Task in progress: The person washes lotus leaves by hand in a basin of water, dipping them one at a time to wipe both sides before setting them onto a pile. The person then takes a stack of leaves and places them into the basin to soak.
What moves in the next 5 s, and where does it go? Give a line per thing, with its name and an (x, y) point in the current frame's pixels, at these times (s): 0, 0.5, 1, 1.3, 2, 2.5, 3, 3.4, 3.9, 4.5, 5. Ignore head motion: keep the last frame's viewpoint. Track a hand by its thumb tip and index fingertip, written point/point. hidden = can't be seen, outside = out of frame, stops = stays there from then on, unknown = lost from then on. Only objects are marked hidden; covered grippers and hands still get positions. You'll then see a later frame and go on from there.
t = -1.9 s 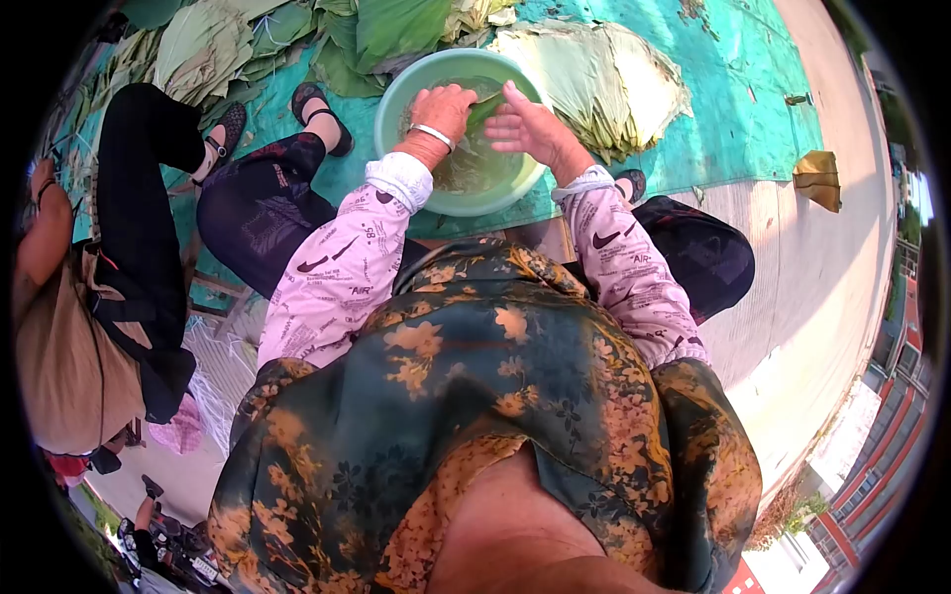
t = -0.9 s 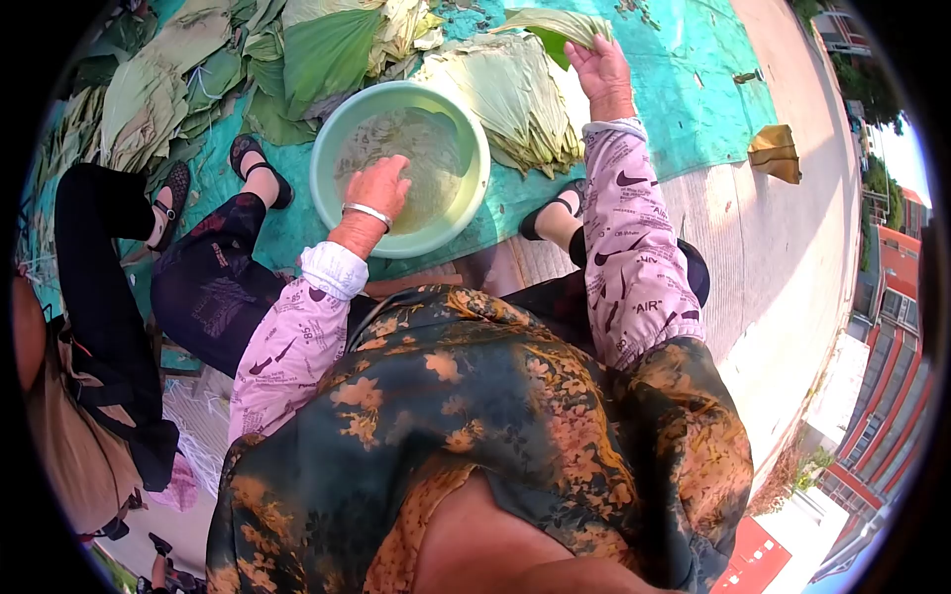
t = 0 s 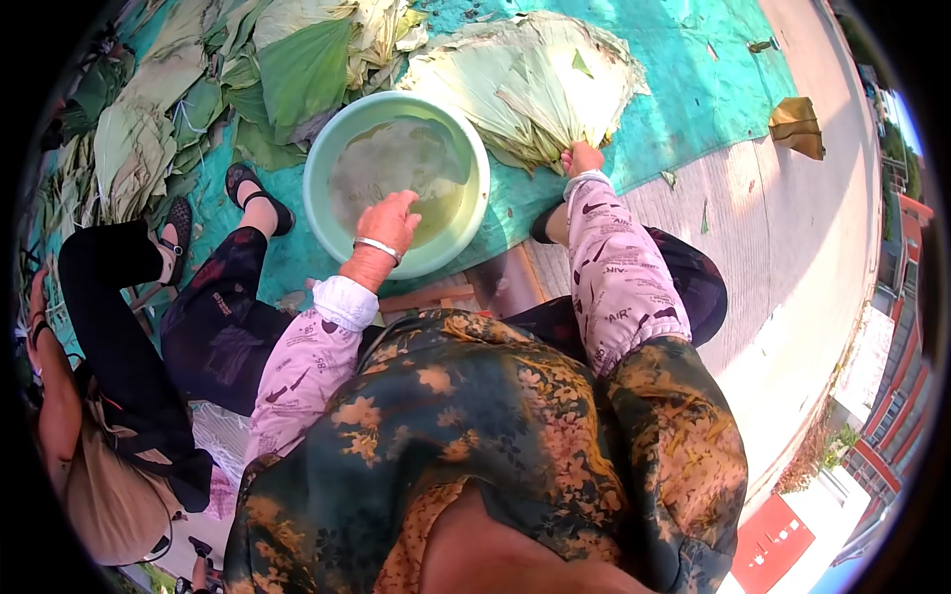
left hand: (415, 218)/(413, 200) (387, 221)/(382, 199) (405, 204)/(401, 184) (408, 202)/(402, 183) (415, 204)/(410, 187) (418, 205)/(414, 189) (409, 206)/(405, 186) (263, 220)/(263, 195) (146, 301)/(147, 278) (250, 171)/(245, 161) (219, 114)/(222, 106)
right hand: (574, 142)/(573, 143) (596, 123)/(597, 118) (559, 68)/(559, 67) (634, 49)/(643, 53) (611, 59)/(614, 56) (572, 73)/(576, 64) (608, 56)/(607, 47) (591, 91)/(585, 74) (431, 66)/(428, 46) (360, 21)/(378, 12) (348, 13)/(369, 14)

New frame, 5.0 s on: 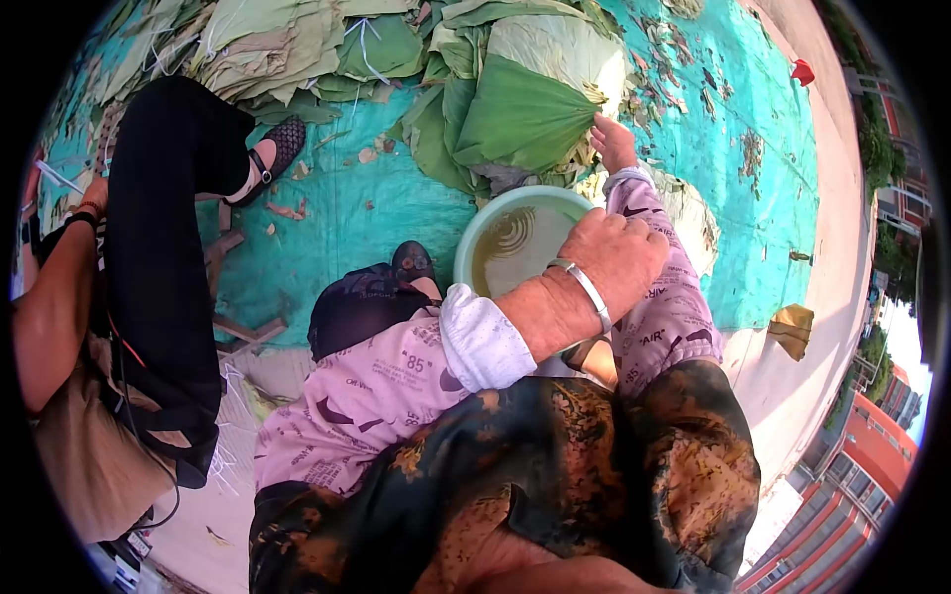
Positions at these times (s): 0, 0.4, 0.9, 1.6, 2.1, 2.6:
stack of green lotus leaves: (523, 116) (519, 112) (537, 104) (606, 3) (614, 147) (588, 152)
left hand: (641, 260)/(643, 254) (634, 256)/(639, 250) (632, 210)/(622, 193) (600, 141)/(659, 113) (661, 211)/(697, 177) (673, 247)/(700, 224)
right hand: (596, 113)/(597, 117) (582, 97)/(578, 98) (603, 82)/(604, 76) (683, 215)/(704, 185) (644, 343)/(694, 309) (692, 308)/(694, 279)

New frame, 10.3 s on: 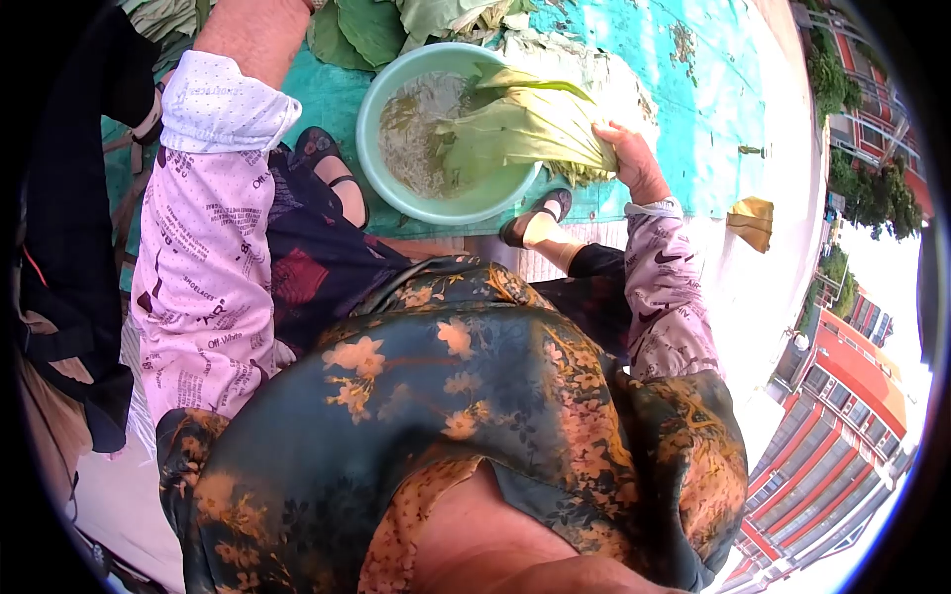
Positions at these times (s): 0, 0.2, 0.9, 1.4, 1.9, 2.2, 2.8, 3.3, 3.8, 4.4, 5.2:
pale veined lotus leaf: hidden hidden (582, 89) (587, 97) (597, 103) stops

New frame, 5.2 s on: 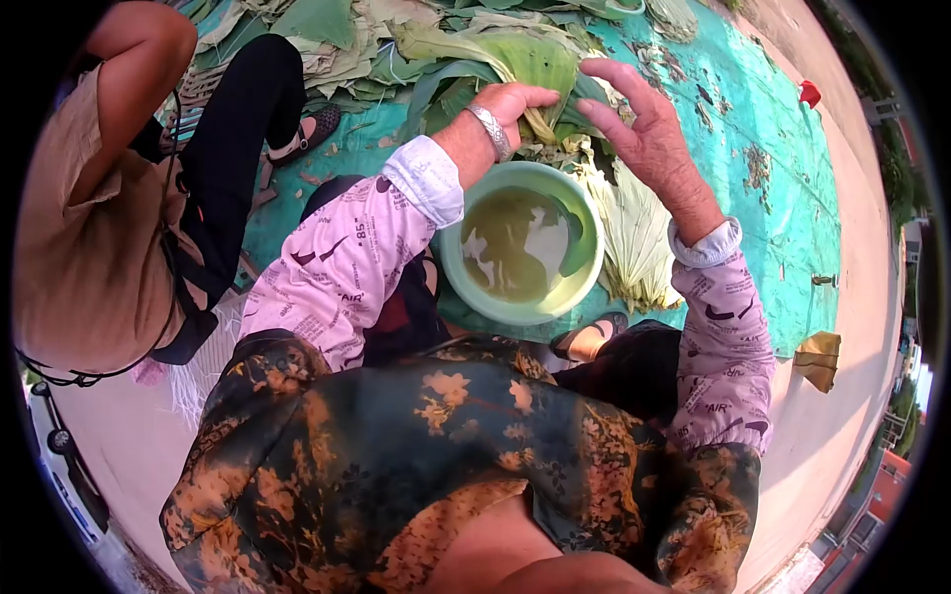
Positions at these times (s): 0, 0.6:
left hand: (554, 89)/(558, 87) (576, 93)/(581, 101)
right hand: (588, 107)/(594, 71) (596, 111)/(592, 112)

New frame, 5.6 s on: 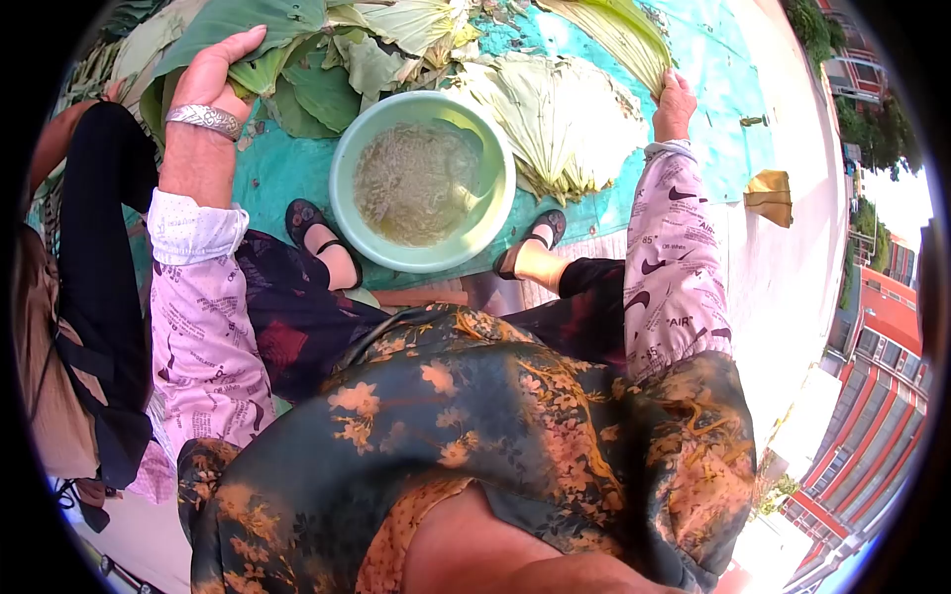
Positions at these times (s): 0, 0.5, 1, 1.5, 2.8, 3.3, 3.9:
stack of green lotus leaves: (245, 37) (263, 23) (280, 12) (277, 43) (332, 34) (341, 28) (345, 31)
yellowish folded lotus leaf: (617, 33) (595, 109) (596, 95) (705, 84) (651, 110) (646, 119) (642, 110)
left hand: (256, 28)/(262, 26) (247, 36)/(256, 27) (259, 32)/(267, 24) (232, 69)/(245, 60) (257, 60)/(263, 52) (266, 52)/(279, 53) (274, 53)/(282, 51)
right hand: (670, 69)/(665, 69) (588, 163)/(587, 164) (623, 120)/(619, 122) (724, 116)/(721, 113) (620, 108)/(624, 104) (646, 106)/(641, 103) (611, 91)/(611, 75)

